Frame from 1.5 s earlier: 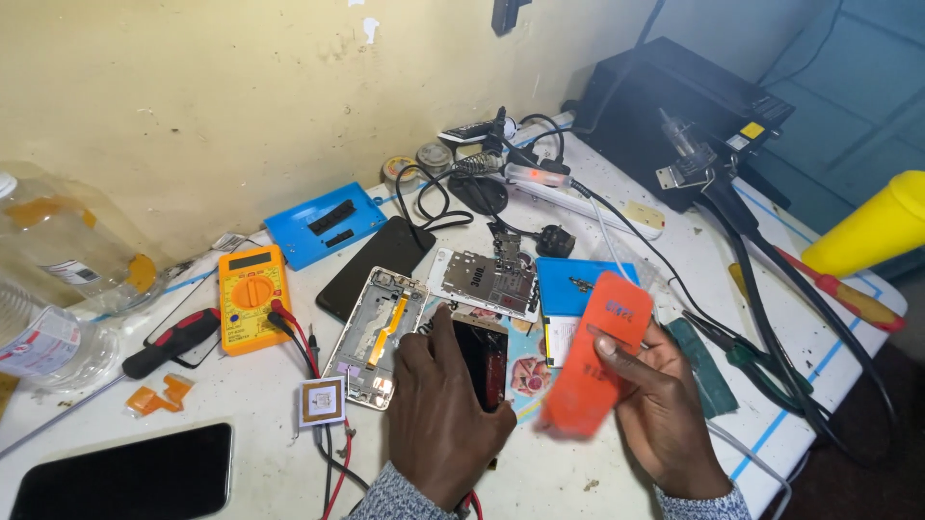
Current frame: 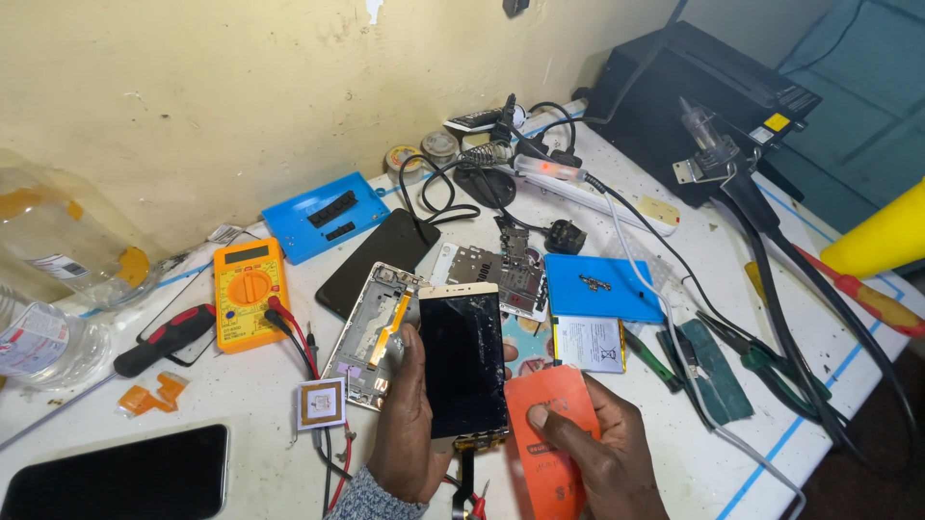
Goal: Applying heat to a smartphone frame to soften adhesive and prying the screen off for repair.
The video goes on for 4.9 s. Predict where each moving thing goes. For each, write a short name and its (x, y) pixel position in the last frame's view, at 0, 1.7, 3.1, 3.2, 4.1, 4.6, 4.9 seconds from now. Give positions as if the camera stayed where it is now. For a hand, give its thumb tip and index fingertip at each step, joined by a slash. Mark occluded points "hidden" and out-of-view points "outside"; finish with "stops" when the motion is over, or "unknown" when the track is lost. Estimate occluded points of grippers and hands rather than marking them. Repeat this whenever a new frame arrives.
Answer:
cracked phone screen: (462, 364) (511, 406) (527, 424) stops
orange plastic card: (555, 445) (593, 389) (604, 371) (604, 372) (602, 362) stops
left hand: (408, 329)/(484, 315) (460, 359)/(552, 392) (488, 364)/(567, 448) (487, 364)/(567, 443) (490, 369)/(570, 424) (489, 368)/(572, 427) (490, 369)/(569, 442)
right hand: (537, 401)/(535, 362) (564, 335)/(564, 344) (539, 326)/(568, 342) (537, 326)/(570, 341) (525, 330)/(545, 339) stops

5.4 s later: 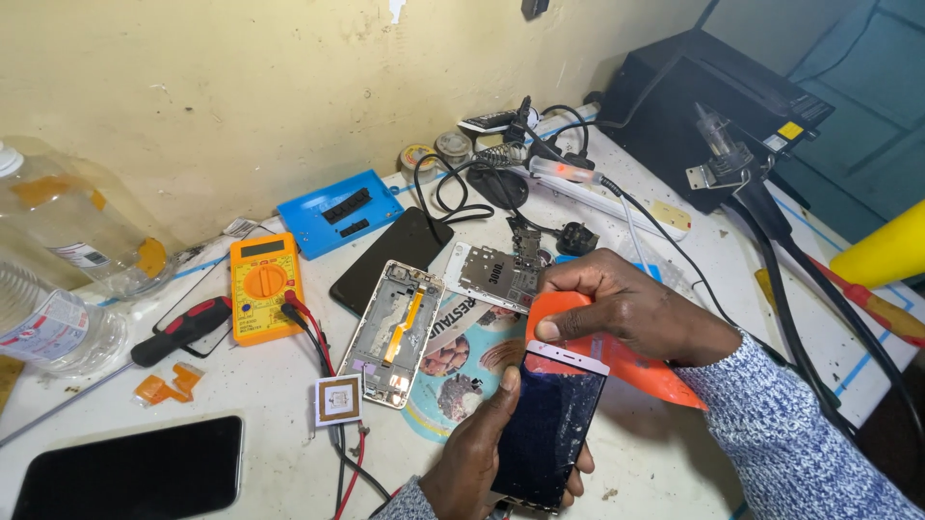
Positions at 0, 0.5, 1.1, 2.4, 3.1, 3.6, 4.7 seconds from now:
cracked phone screen: (549, 426) (550, 426) (556, 356) (572, 365) (558, 364) (557, 356) (500, 321)
orange plastic card: (614, 352) (610, 348) (609, 328) (629, 282) (633, 264) (654, 266) (682, 315)
left hand: (509, 363)/(584, 442) (511, 364)/(589, 413) (554, 391)/(560, 363) (583, 419)/(558, 422) (560, 416)/(530, 322) (561, 404)/(525, 317) (521, 355)/(453, 289)
right hand: (533, 330)/(570, 332) (531, 333)/(564, 334) (619, 319)/(608, 326) (655, 344)/(636, 352) (676, 358)/(631, 364) (674, 350)/(630, 356) (572, 352)/(549, 354)

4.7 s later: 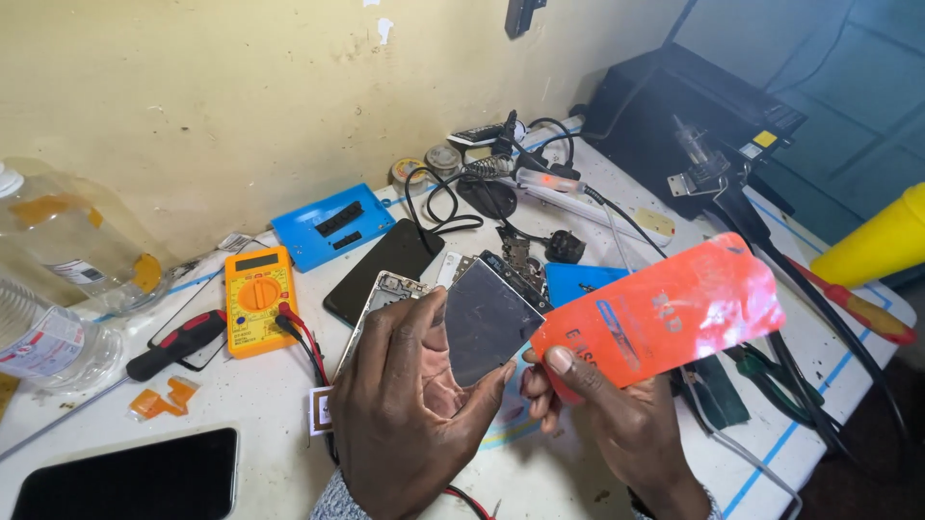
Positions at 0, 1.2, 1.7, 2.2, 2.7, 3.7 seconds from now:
cracked phone screen: (484, 324) (499, 348) (500, 352) stops
orange plastic card: (658, 315) (666, 327) (665, 333) (660, 339) (658, 341) (646, 342)
left hand: (505, 356)/(439, 294) (512, 392)/(457, 321) (515, 397)/(460, 326) (514, 399)/(458, 329) stops
right hand: (556, 353)/(534, 356) (557, 347)/(544, 371) (553, 350)/(541, 374) (550, 355)/(540, 381) (547, 358)/(539, 384) (541, 366)/(532, 392)

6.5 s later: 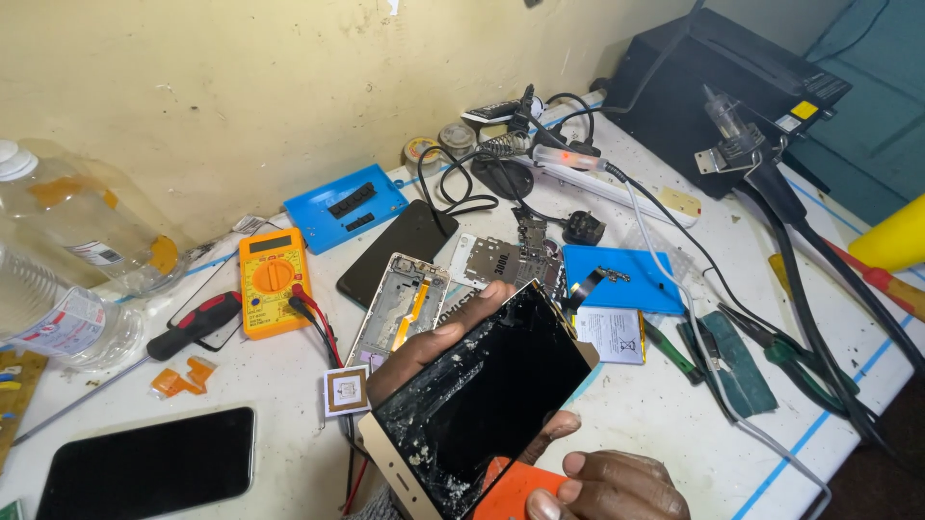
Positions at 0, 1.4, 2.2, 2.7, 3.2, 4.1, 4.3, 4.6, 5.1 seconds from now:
cracked phone screen: hidden (530, 382) (521, 354) (498, 331) (498, 337) (503, 332) (522, 325) (525, 318) (515, 323)
orange plastic card: (517, 494) (687, 335) (652, 313) (626, 289) (629, 300) (638, 310) (662, 302) (672, 316) (664, 327)
right hand: (540, 488)/(555, 500) (592, 373)/(580, 394) (571, 337)/(563, 364) (546, 315)/(541, 340) (544, 329)/(540, 347) (550, 331)/(540, 349) (571, 320)/(559, 342) (572, 325)/(562, 355) (564, 345)/(554, 355)

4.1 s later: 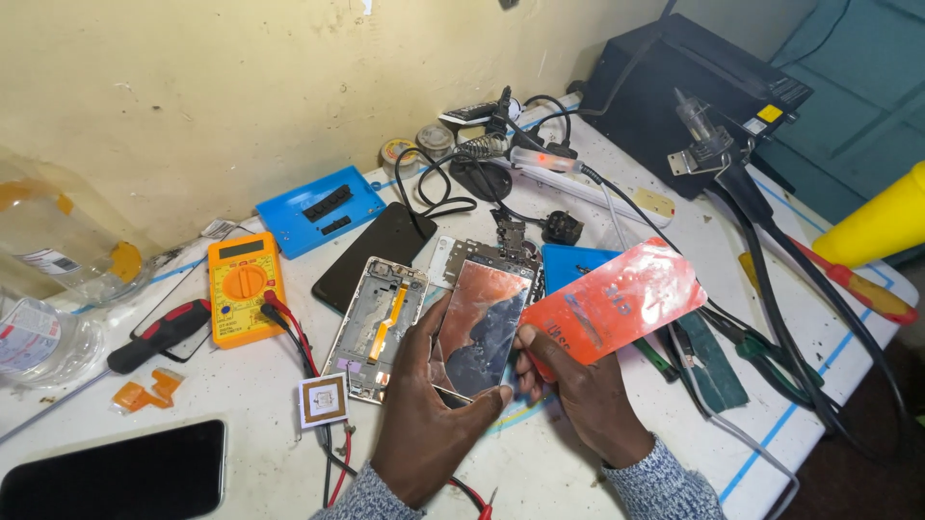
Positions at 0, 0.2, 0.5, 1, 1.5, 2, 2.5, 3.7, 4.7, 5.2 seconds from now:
cracked phone screen: (480, 331) (499, 324) (502, 316) (492, 321) (496, 319) (458, 307) (469, 329) (471, 333) (478, 325) (475, 322)
orange plastic card: (613, 306) (636, 298) (645, 312) (637, 323) (714, 295) (517, 319) stops
hot air gun with hose: (726, 165) (726, 165) (726, 165) (726, 165) (726, 165) (726, 165) (736, 171) (703, 239) (571, 209) (563, 203)
left hand: (508, 388)/(448, 297) (492, 359)/(467, 307) (486, 360)/(467, 314) (502, 372)/(442, 308) (510, 366)/(475, 361) (445, 333)/(473, 291) (481, 367)/(463, 291) (488, 411)/(458, 300) (476, 393)/(452, 327) (517, 409)/(527, 386)
right hand: (527, 329)/(518, 348) (547, 317)/(537, 340) (548, 323)/(539, 352) (541, 343)/(531, 353) (605, 314)/(600, 292) (685, 253)/(663, 252) (778, 175)/(733, 186) (753, 226)/(732, 216) (550, 201)/(553, 205) (538, 190)/(552, 212)

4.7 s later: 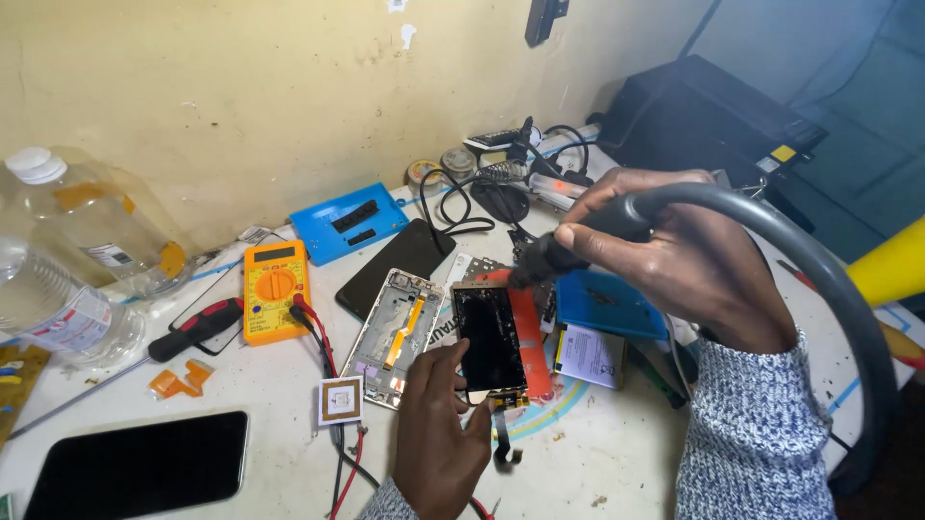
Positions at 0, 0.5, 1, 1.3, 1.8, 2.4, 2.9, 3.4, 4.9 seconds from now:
hot air gun with hose: (581, 238) (574, 233) (557, 245) (544, 244) (538, 250) (520, 259) (538, 263) (531, 263) (542, 263)
left hand: (484, 406)/(464, 341) (522, 422)/(533, 401) (529, 431)/(534, 430) (532, 431)/(533, 432) (531, 431)/(533, 432) (524, 435)/(532, 433) (528, 433)/(529, 439) (528, 427)/(532, 437) (566, 464)/(557, 425)
right hand: (562, 231)/(565, 233) (552, 220)/(563, 240) (542, 230)/(550, 247) (521, 236)/(534, 251) (525, 246)/(525, 255) (487, 247)/(523, 272) (512, 232)/(553, 262) (495, 241)/(532, 274) (513, 243)/(527, 264)

